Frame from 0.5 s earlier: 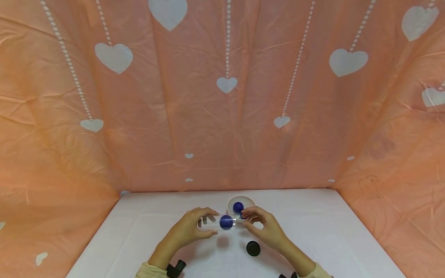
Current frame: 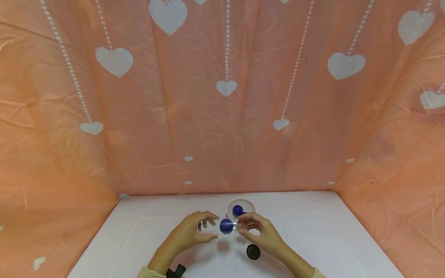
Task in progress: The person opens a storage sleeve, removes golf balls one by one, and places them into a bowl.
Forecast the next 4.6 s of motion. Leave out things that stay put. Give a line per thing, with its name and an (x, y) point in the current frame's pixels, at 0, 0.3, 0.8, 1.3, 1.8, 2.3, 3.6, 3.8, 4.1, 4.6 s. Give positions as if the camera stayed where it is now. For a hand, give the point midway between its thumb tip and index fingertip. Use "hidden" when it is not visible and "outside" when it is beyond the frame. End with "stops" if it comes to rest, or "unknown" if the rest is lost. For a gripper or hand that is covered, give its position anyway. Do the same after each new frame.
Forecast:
blue golf ball: (226, 226) (227, 226) (228, 227) (232, 227) (238, 226) (240, 223) (248, 212) (246, 213) (243, 213) (240, 214)
right hand: (236, 226) (235, 227) (235, 227) (234, 227) (235, 228) (236, 225) (244, 213) (242, 213) (238, 214) (236, 216)

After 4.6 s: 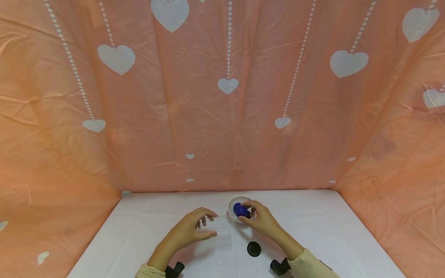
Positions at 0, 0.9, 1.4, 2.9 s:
clear plastic storage sleeve: (215, 223) (212, 221) (211, 224) (207, 233)
left hand: (215, 226) (212, 225) (212, 228) (206, 236)
right hand: (237, 213) (246, 211) (253, 212) (270, 214)

